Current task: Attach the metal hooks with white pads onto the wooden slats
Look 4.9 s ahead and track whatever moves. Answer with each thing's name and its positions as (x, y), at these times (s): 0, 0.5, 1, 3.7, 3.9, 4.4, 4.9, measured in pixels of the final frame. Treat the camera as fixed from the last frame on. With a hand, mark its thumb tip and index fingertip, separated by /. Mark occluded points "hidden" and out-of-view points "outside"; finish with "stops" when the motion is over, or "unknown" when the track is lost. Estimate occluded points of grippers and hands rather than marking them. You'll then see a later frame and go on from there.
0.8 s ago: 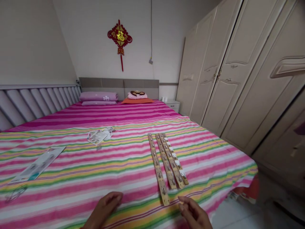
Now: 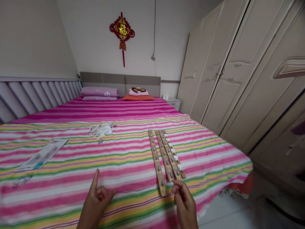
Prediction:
perforated wooden slat: (157, 162) (157, 162) (152, 165) (117, 169) (118, 169) (116, 168) (118, 158)
left hand: (117, 186)/(97, 170) (136, 196)/(139, 192) (150, 193)/(145, 183) (103, 141)/(102, 139) (102, 141)/(103, 140) (101, 137)/(103, 141) (106, 144)/(106, 141)
right hand: (173, 189)/(173, 180) (166, 179)/(158, 182) (155, 183)/(148, 184) unknown

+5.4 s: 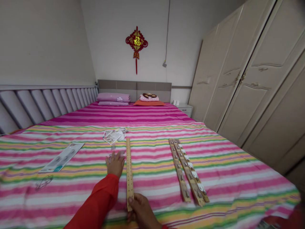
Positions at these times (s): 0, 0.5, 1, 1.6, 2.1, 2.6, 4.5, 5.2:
perforated wooden slat: (178, 168) (178, 168) (178, 168) (173, 167) (142, 158) (128, 158) (124, 163) (128, 170)
left hand: (123, 160)/(125, 158) (124, 160)/(126, 154) (131, 185)/(130, 175) (138, 186)/(136, 178) (142, 169)/(142, 164) (117, 152)/(114, 147) (109, 139)/(112, 145) unknown
right hand: (129, 196)/(129, 200) (131, 213)/(131, 206) (192, 193)/(187, 198) (178, 189)/(176, 188) (146, 177)/(143, 177) (133, 177)/(129, 177) (130, 188)/(126, 181) (138, 198)/(133, 191)

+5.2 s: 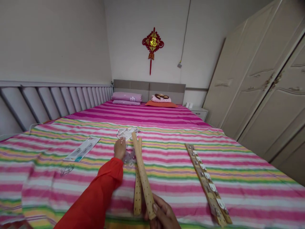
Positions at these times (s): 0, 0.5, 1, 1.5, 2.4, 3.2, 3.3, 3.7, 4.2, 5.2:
perforated wooden slat: (202, 179) (202, 179) (202, 179) (202, 179) (197, 182) (164, 173) (159, 173) (146, 170) (146, 166) (139, 163)
right hand: (153, 202)/(146, 193) (151, 189)/(147, 189) (147, 190)/(143, 185) (184, 207)/(176, 210) (206, 218)/(201, 215) (165, 209)/(161, 208) (162, 209)/(158, 207) (149, 209)/(145, 205) (141, 200)/(139, 188) (138, 189)/(137, 172)

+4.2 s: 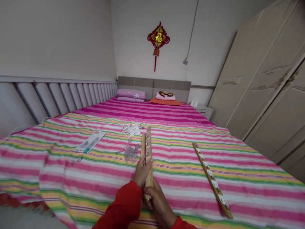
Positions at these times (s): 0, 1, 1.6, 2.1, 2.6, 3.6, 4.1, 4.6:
perforated wooden slat: (149, 160) (142, 157) (142, 162) (156, 165) (156, 167) (154, 166) stops
perforated wooden slat: (210, 177) (210, 177) (210, 177) (210, 177) (210, 177) (210, 175) (209, 175) (174, 161)
right hand: (145, 190)/(142, 180) (142, 180)/(141, 165) (148, 193)/(148, 177) (157, 184)/(154, 185) (157, 182)/(153, 187) (239, 213)/(222, 211) (227, 204)/(223, 207) (190, 183)/(185, 186)

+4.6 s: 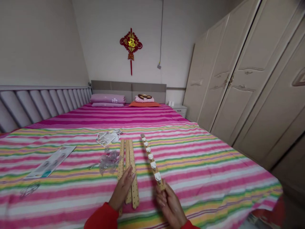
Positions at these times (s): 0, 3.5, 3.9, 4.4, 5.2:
perforated wooden slat: (152, 162) (142, 172) (141, 173) (141, 171) (142, 169)
left hand: (133, 173)/(132, 165) (114, 153)/(113, 148) (137, 181)/(135, 171) (136, 183)/(136, 170) (137, 185)/(137, 170)
right hand: (164, 180)/(161, 184) (152, 190)/(147, 188) (147, 192)/(147, 200) (144, 192)/(145, 198) (143, 193)/(144, 195)

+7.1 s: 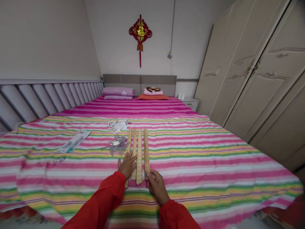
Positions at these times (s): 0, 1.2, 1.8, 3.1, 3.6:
left hand: (134, 163)/(137, 155) (136, 165)/(137, 155) (142, 158)/(140, 155) (113, 157)/(112, 155) (125, 146)/(125, 146)

